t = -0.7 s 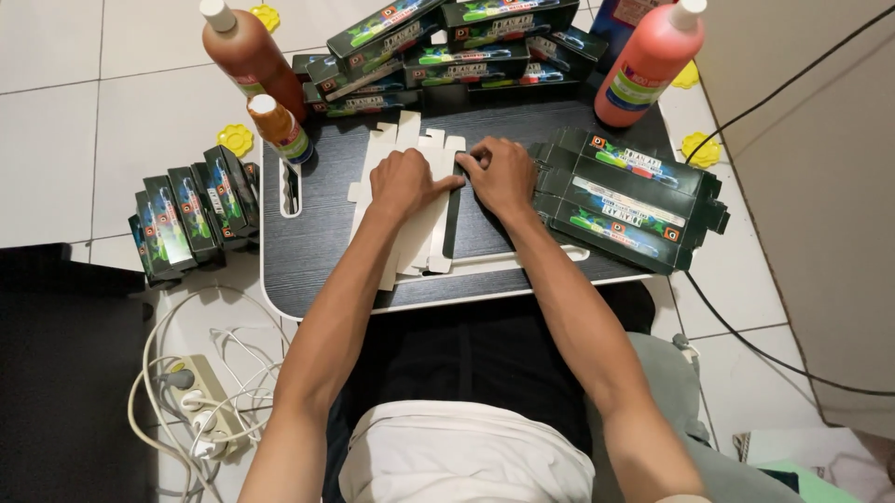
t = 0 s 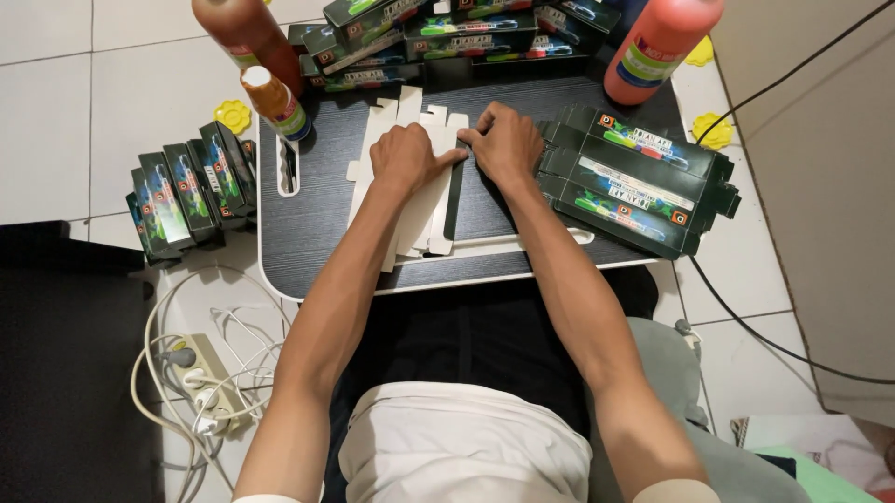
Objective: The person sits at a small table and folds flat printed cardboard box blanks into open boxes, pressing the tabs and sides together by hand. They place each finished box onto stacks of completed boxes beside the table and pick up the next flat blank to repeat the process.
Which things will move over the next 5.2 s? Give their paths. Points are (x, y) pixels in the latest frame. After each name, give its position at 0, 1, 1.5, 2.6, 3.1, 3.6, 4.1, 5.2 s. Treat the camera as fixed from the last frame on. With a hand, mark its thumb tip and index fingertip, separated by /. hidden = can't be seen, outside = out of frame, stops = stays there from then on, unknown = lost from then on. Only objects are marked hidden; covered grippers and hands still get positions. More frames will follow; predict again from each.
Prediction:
left hand: (462, 156)/(421, 156) (456, 247)/(435, 180) (473, 154)/(429, 157) (471, 173)/(431, 162) (465, 220)/(439, 166) (458, 239)/(438, 168) (467, 210)/(436, 166) (465, 195)/(433, 159)
right hand: (460, 137)/(480, 135) (464, 134)/(484, 134) (464, 132)/(485, 129) (466, 127)/(487, 126) (469, 125)/(489, 125) stops

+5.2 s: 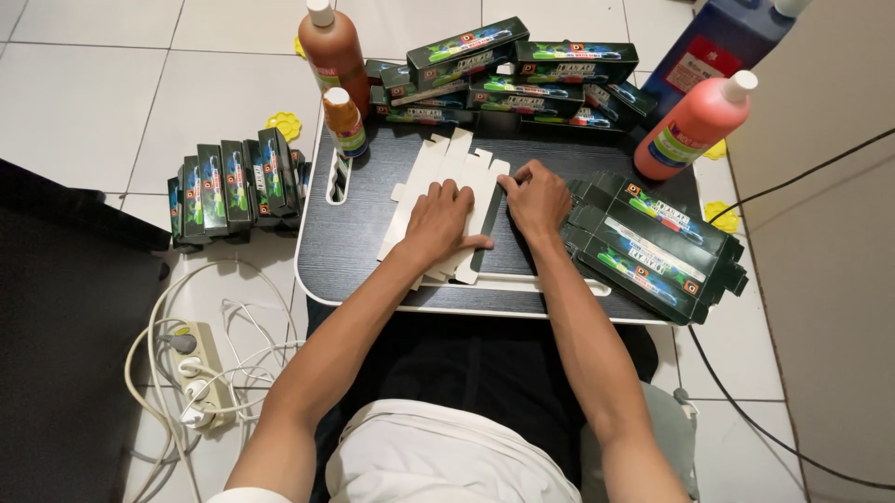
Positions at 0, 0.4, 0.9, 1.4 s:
left hand: (490, 244)/(465, 208) (484, 266)/(468, 214) (482, 265)/(468, 213) (477, 273)/(466, 215)

